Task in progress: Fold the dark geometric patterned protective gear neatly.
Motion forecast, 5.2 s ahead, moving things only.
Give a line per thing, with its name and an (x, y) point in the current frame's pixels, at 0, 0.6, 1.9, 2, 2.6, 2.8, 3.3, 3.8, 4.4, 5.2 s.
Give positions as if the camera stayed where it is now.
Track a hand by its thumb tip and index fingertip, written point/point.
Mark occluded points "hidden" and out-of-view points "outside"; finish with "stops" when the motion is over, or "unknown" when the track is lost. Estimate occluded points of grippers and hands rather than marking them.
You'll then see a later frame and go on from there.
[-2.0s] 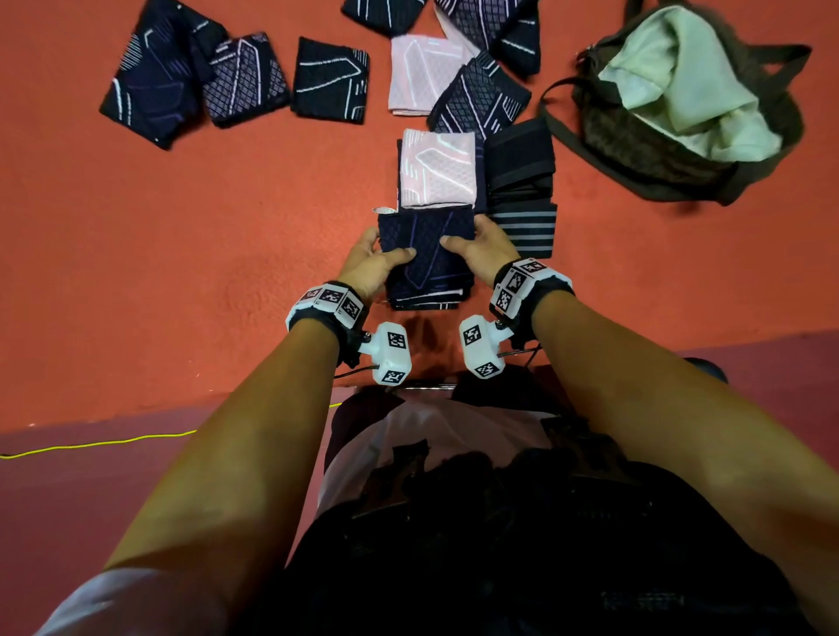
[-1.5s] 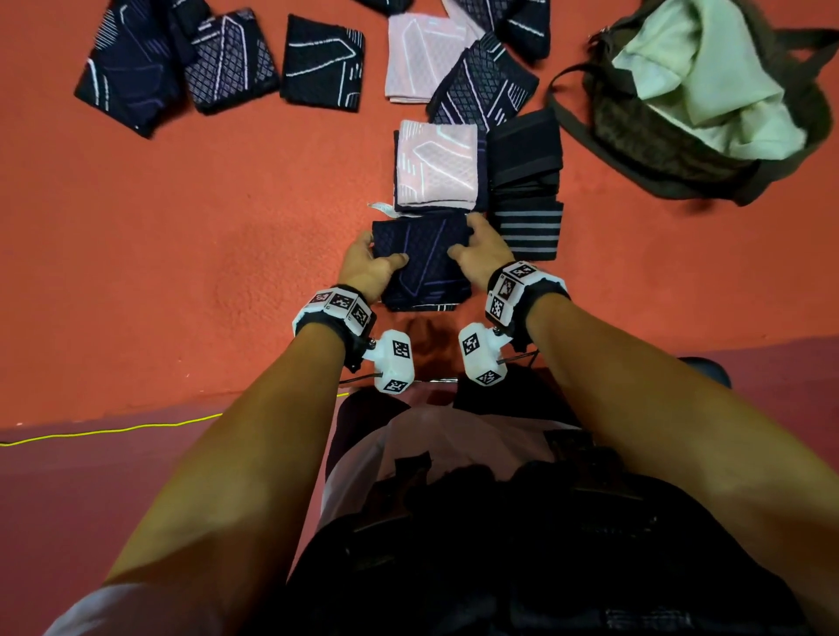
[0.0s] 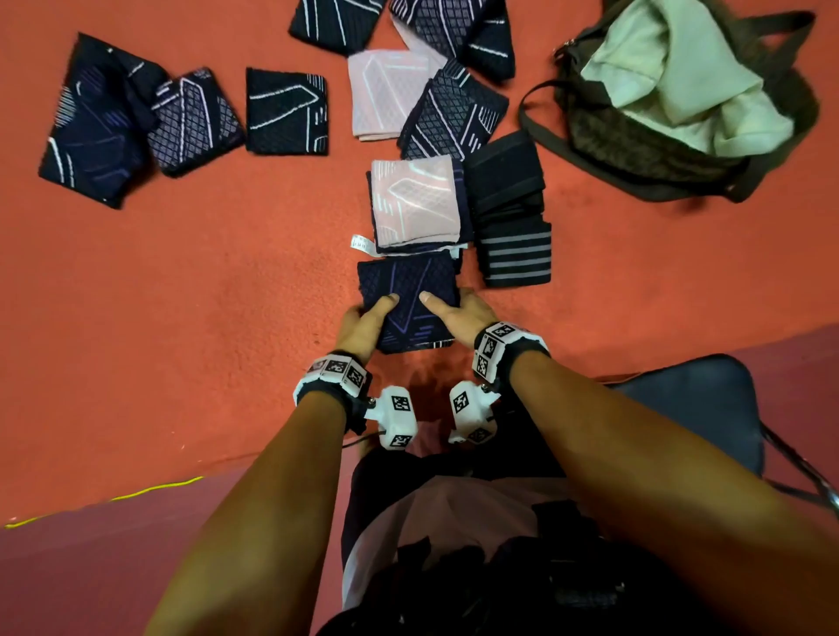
stack of folded sleeves with navy top: (409, 302) (345, 303) (311, 216) (310, 216) (297, 215) (307, 219) stops
dark sleeve with purple lattice pattern: (452, 114) (452, 114) (452, 114) (452, 114) (452, 114) (452, 114) (452, 114) (449, 108) (440, 106) (359, 139)
left hand: (398, 294)/(388, 303) (333, 302)/(340, 305) (308, 227)/(294, 219) (307, 228)/(291, 217) (269, 235)/(262, 228) (291, 213)/(289, 205) (384, 154)/(385, 143) (420, 126)/(406, 111) (425, 125)/(428, 118) (314, 164)/(326, 145)
right hand: (419, 293)/(432, 296) (356, 302)/(370, 289) (344, 231)/(346, 218) (342, 234)/(351, 215) (339, 231)/(327, 226) (357, 215)/(351, 210) (439, 151)/(439, 135) (455, 124)/(461, 95) (455, 106)/(461, 95) (401, 131)/(401, 137)

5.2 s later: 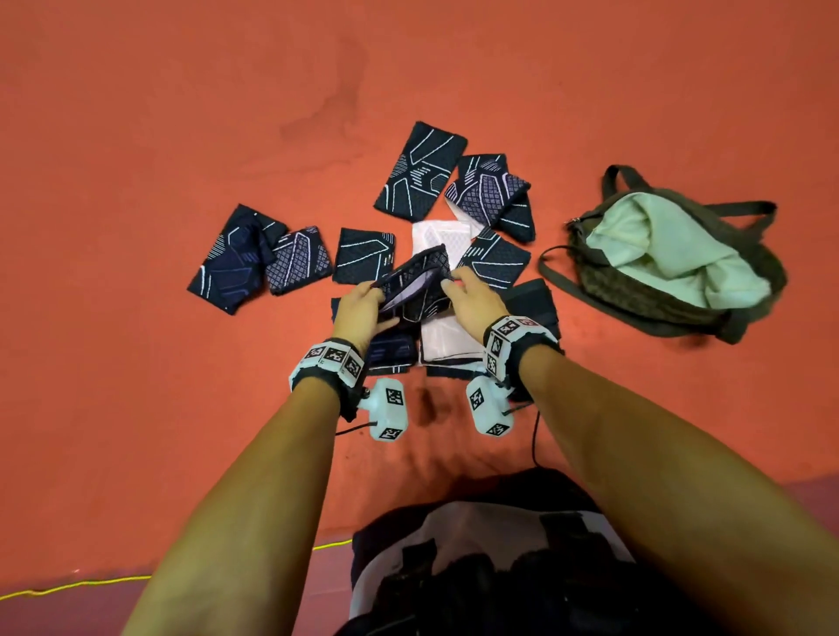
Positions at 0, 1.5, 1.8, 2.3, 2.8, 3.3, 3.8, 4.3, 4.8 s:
dark sleeve with purple lattice pattern: (416, 283) (389, 407) (386, 409) (411, 433) (438, 437) (460, 415) stops
left hand: (383, 299)/(393, 287) (377, 433)/(347, 397) (365, 429)/(357, 395) (392, 440)/(395, 431) (425, 420)/(423, 424) (450, 409)/(440, 400) (446, 412)/(437, 389) (436, 403)/(429, 393) (449, 400)/(447, 405)
right hand: (446, 282)/(446, 284) (420, 399)/(411, 393) (419, 405)/(404, 391) (433, 435)/(420, 418) (463, 416)/(467, 419) (484, 396)/(495, 386) (499, 408)/(484, 388) (486, 407)/(470, 397) (480, 401)/(468, 395)

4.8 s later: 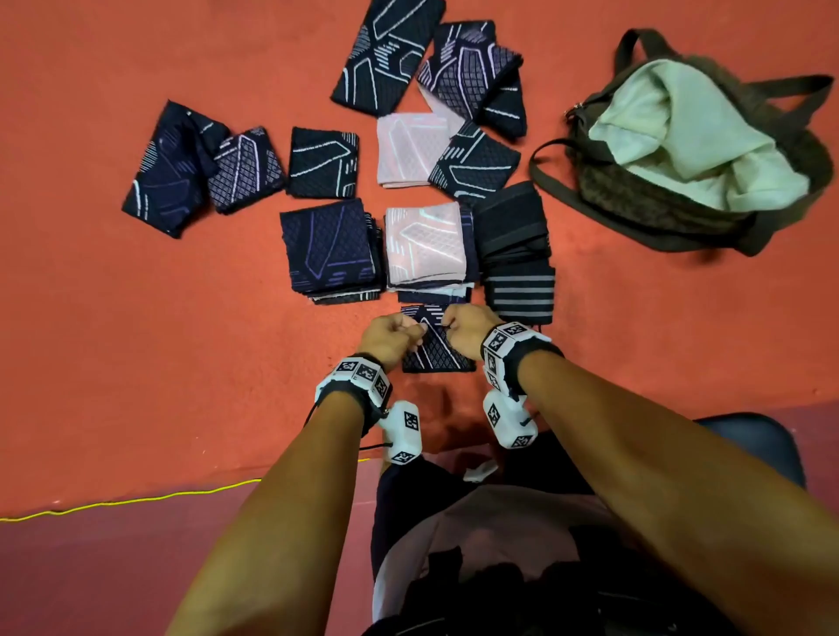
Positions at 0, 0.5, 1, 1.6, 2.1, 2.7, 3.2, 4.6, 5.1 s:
black sleeve with white lines: (473, 163) (473, 163) (473, 163) (465, 165) (454, 143) (401, 217) (350, 296) (289, 343) (292, 344)
left hand: (421, 329)/(418, 334) (402, 261)/(408, 259) (450, 184)/(442, 173) (439, 182)/(460, 170) (433, 160)/(453, 146) (350, 226)/(383, 199) (310, 321)/(323, 278) (296, 367)/(293, 364) (263, 370)/(252, 366)
right hand: (454, 330)/(443, 323) (455, 240)/(450, 249) (489, 166)/(485, 169) (473, 161)/(477, 140) (464, 153)/(467, 131) (427, 216)/(411, 173) (375, 281)/(355, 240) (306, 369)/(265, 360) (314, 375)/(291, 347)

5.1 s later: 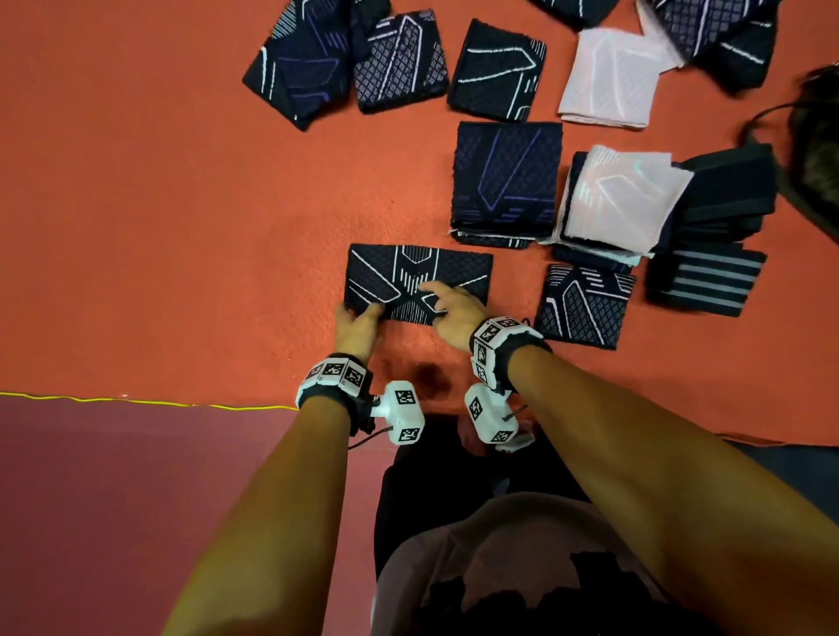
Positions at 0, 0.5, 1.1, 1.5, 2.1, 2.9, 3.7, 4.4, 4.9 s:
black sleeve with white lines: (417, 283) (421, 278) (418, 286) (416, 287) (430, 271) (433, 293) (468, 296) (473, 303) (472, 302)
left hand: (382, 306)/(365, 299) (399, 307)/(403, 292) (408, 298)/(415, 251) (416, 290)/(418, 251) (424, 304)/(430, 286) (369, 301)/(365, 293) (469, 318)/(467, 307) (453, 291)/(460, 282) (452, 298)/(459, 286)
right hand: (442, 323)/(417, 286) (426, 310)/(413, 271) (485, 307)/(494, 274) (473, 312)/(480, 291) (504, 297)/(480, 279) (437, 308)/(426, 285) (477, 263)/(455, 291) (496, 280)/(500, 301) (493, 303)/(489, 289)

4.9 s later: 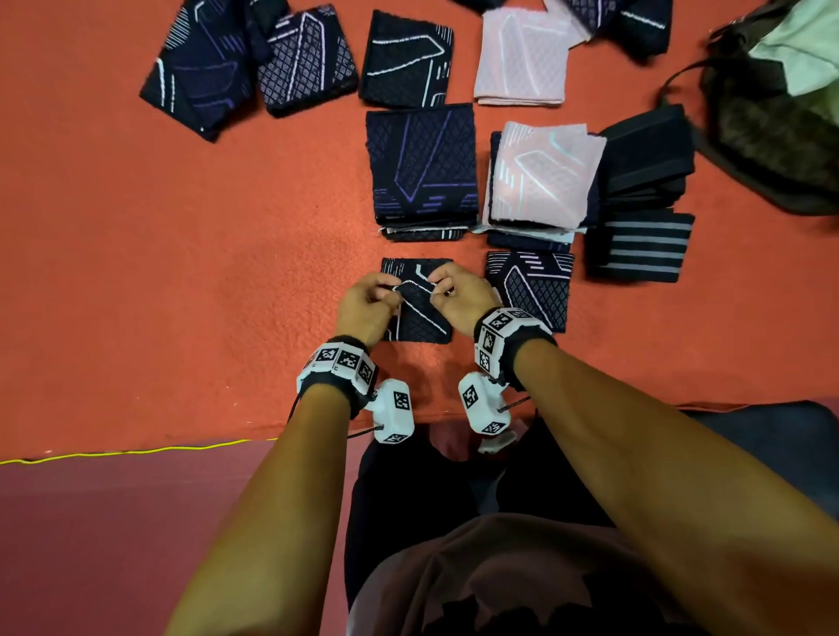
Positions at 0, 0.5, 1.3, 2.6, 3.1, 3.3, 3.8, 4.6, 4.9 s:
black sleeve with white lines: (417, 300) (426, 307) (540, 299) (531, 285) (509, 288) stops
navy sleeve with purple lines: (210, 66) (210, 66) (210, 66) (210, 66) (210, 66) (210, 66) (210, 66) (223, 64) (228, 72)
left hand: (393, 298)/(398, 284) (400, 302)/(407, 288) (497, 286)/(505, 273) (496, 276)/(489, 277) (470, 266)/(480, 270) (414, 265)/(421, 270) (253, 193)/(250, 182) (223, 126)/(208, 113) (227, 125)/(214, 116)
right hand: (436, 297)/(431, 283) (454, 294)/(438, 286) (551, 270)/(553, 271) (539, 275)/(528, 266) (509, 275)/(500, 283) (465, 247)/(449, 261) (287, 152)/(285, 145) (230, 105)/(231, 68) (232, 106)/(223, 87)

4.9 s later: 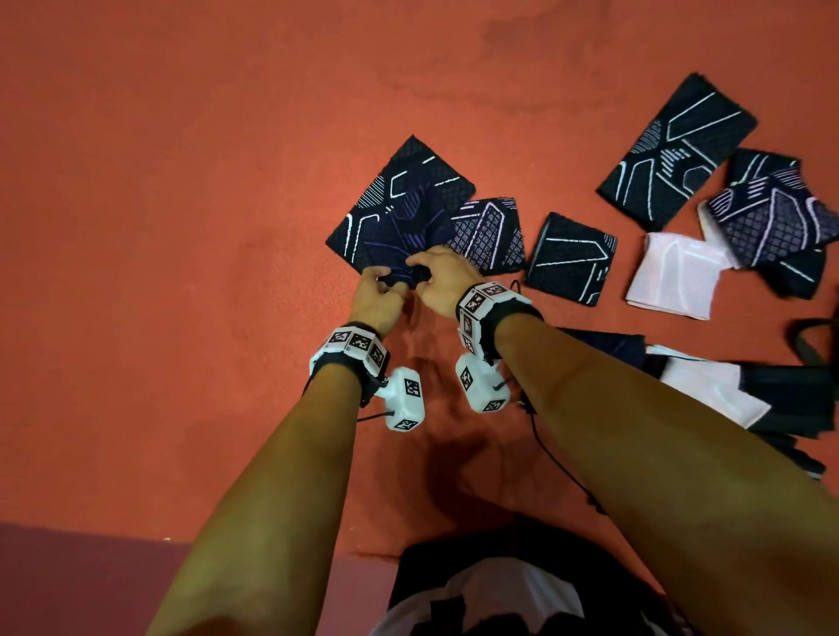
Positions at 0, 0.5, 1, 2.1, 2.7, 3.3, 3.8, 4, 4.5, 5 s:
navy sleeve with purple lines: (406, 236) (423, 380) (486, 481) (474, 482) (469, 485) (468, 461) (466, 455) (469, 461) (466, 459) (468, 470)
left hand: (402, 289)/(389, 275) (399, 386)/(391, 361) (469, 468)/(467, 476) (426, 513)/(444, 484) (440, 497)/(450, 476) (445, 478)/(453, 482) (443, 477)/(449, 480) (440, 481)/(443, 487) (453, 484)/(443, 470) (443, 480)/(442, 500)
right hand: (419, 285)/(408, 260) (451, 400)/(426, 402) (522, 501)/(511, 518) (505, 482)/(487, 472) (500, 490)/(487, 478) (487, 474)/(505, 497) (489, 470)/(494, 477) (495, 480)/(506, 493) (484, 483)/(491, 461) (489, 493)/(494, 485)

